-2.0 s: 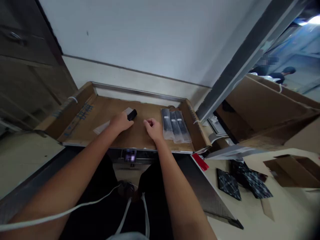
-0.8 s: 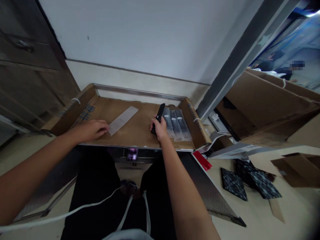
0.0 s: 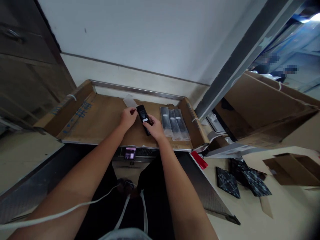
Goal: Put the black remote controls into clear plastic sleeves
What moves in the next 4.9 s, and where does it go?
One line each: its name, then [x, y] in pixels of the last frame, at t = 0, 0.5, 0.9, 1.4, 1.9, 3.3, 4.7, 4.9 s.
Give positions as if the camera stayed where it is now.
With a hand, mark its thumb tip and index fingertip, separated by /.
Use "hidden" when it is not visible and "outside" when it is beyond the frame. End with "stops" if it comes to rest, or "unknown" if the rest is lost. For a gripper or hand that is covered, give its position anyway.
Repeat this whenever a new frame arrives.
clear plastic sleeve: [130, 103] [124, 104] [128, 106] [112, 108] [120, 102] [123, 106] [136, 111] [135, 112]
left hand: [136, 111]/[137, 111] [124, 107]/[124, 106] [120, 107]/[120, 107] [127, 111]/[127, 112] [132, 109]/[131, 110] [135, 111]/[136, 113] [141, 125]/[143, 123] [142, 125]/[144, 123]
right hand: [143, 123]/[144, 115] [143, 126]/[142, 117] [147, 121]/[148, 116] [146, 122]/[147, 116] [144, 125]/[143, 118] [142, 124]/[142, 118] [149, 116]/[151, 123] [150, 115]/[151, 123]

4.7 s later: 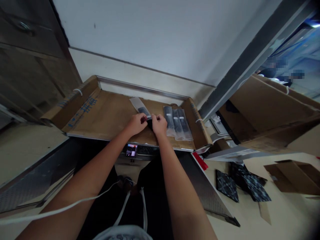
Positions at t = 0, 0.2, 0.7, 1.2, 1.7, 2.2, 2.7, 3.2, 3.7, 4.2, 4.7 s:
black remote control: [147, 117] [146, 118] [145, 116] [143, 113] [141, 111] [140, 111] [139, 110] [140, 112] [140, 113] [142, 116] [141, 116]
clear plastic sleeve: [141, 109] [140, 109] [140, 110] [140, 109] [141, 111] [140, 111] [139, 111] [140, 113] [140, 114] [143, 118] [142, 118]
left hand: [145, 123]/[147, 121] [146, 123]/[148, 121] [146, 121]/[147, 121] [143, 119]/[143, 118] [145, 122]/[146, 120] [146, 122]/[146, 121] [144, 124]/[146, 123] [139, 118]/[139, 117] [141, 120]/[144, 119] [135, 118]/[137, 119] [133, 117]/[135, 117]
right hand: [153, 114]/[155, 121] [155, 113]/[155, 121] [158, 111]/[154, 117] [149, 124]/[151, 117] [147, 120]/[151, 118] [148, 122]/[147, 120] [150, 123]/[148, 120] [151, 123]/[150, 120] [151, 127]/[148, 125] [156, 128]/[150, 128] [148, 132]/[142, 131]

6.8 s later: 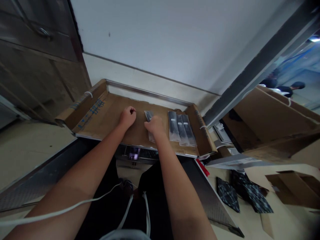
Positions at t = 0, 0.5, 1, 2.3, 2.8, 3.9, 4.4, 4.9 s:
black remote control: [150, 124] [157, 127] [142, 126] [142, 125] [142, 124] [142, 124] [152, 122] [173, 121]
clear plastic sleeve: [150, 126] [158, 131] [144, 132] [143, 130] [144, 129] [143, 129] [152, 126] [173, 123]
left hand: [133, 112]/[135, 112] [137, 113]/[138, 114] [136, 107]/[135, 116] [133, 106]/[131, 114] [133, 106]/[132, 115] [134, 106]/[132, 114] [133, 105]/[135, 112] [135, 108]/[136, 113]
right hand: [145, 124]/[148, 118] [157, 123]/[153, 121] [139, 125]/[136, 124] [137, 131]/[140, 127] [139, 132]/[140, 130] [138, 133]/[140, 129] [148, 129]/[151, 125] [168, 121]/[172, 116]

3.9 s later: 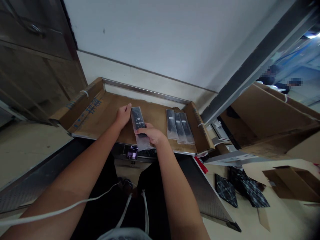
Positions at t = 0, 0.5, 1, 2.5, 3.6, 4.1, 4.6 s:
black remote control: [139, 123] [149, 121] [171, 120] [163, 123] stops
clear plastic sleeve: [141, 127] [150, 125] [171, 122] [163, 125] stops
left hand: [131, 104]/[129, 113] [130, 104]/[132, 111] [132, 107]/[133, 112] [134, 109]/[133, 115] stops
right hand: [136, 132]/[137, 128] [146, 128]/[148, 124] [166, 120]/[170, 114] [165, 128]/[165, 126] stops

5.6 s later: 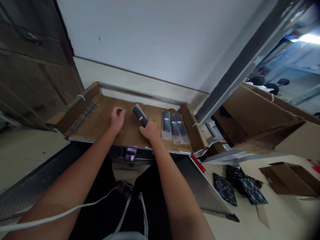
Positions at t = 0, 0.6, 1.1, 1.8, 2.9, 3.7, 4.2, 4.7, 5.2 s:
black remote control: [142, 119] [134, 120] [136, 118] [140, 120] [148, 119] [150, 118] stops
clear plastic sleeve: [142, 120] [135, 120] [136, 118] [134, 113] [121, 67] [125, 121] [126, 125] [124, 123] [125, 121]
right hand: [142, 127]/[147, 124] [137, 129]/[142, 124] [137, 127]/[143, 124] [145, 125]/[146, 122] [147, 123]/[150, 121] [147, 120]/[151, 120] stops

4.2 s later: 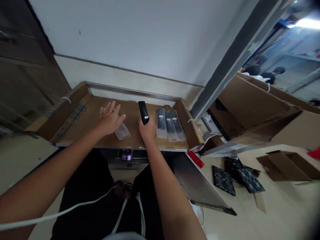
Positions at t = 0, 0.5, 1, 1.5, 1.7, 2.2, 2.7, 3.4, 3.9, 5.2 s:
black remote control: [145, 116] [145, 116] [144, 116] [144, 115] [144, 116] [144, 116] [144, 116] [139, 117] [112, 116] [100, 116]
clear plastic sleeve: [118, 126] [116, 123] [116, 122] [117, 122] [111, 122] [97, 118] [85, 114] stops
left hand: [124, 117]/[121, 107] [124, 118]/[114, 110] [132, 131]/[126, 119] [130, 145]/[133, 134] [113, 144]/[121, 134] [116, 124]/[112, 115] [114, 114]/[107, 107] [137, 117]/[138, 115] [116, 117]/[112, 109] [102, 124]/[106, 120]
right hand: [141, 119]/[146, 118] [141, 119]/[146, 118] [141, 119]/[145, 118] [141, 118]/[145, 118] [141, 118]/[145, 118] [141, 119]/[145, 118] [140, 119]/[145, 119] [136, 121]/[140, 115] [137, 120]/[137, 121] [139, 121]/[137, 122]

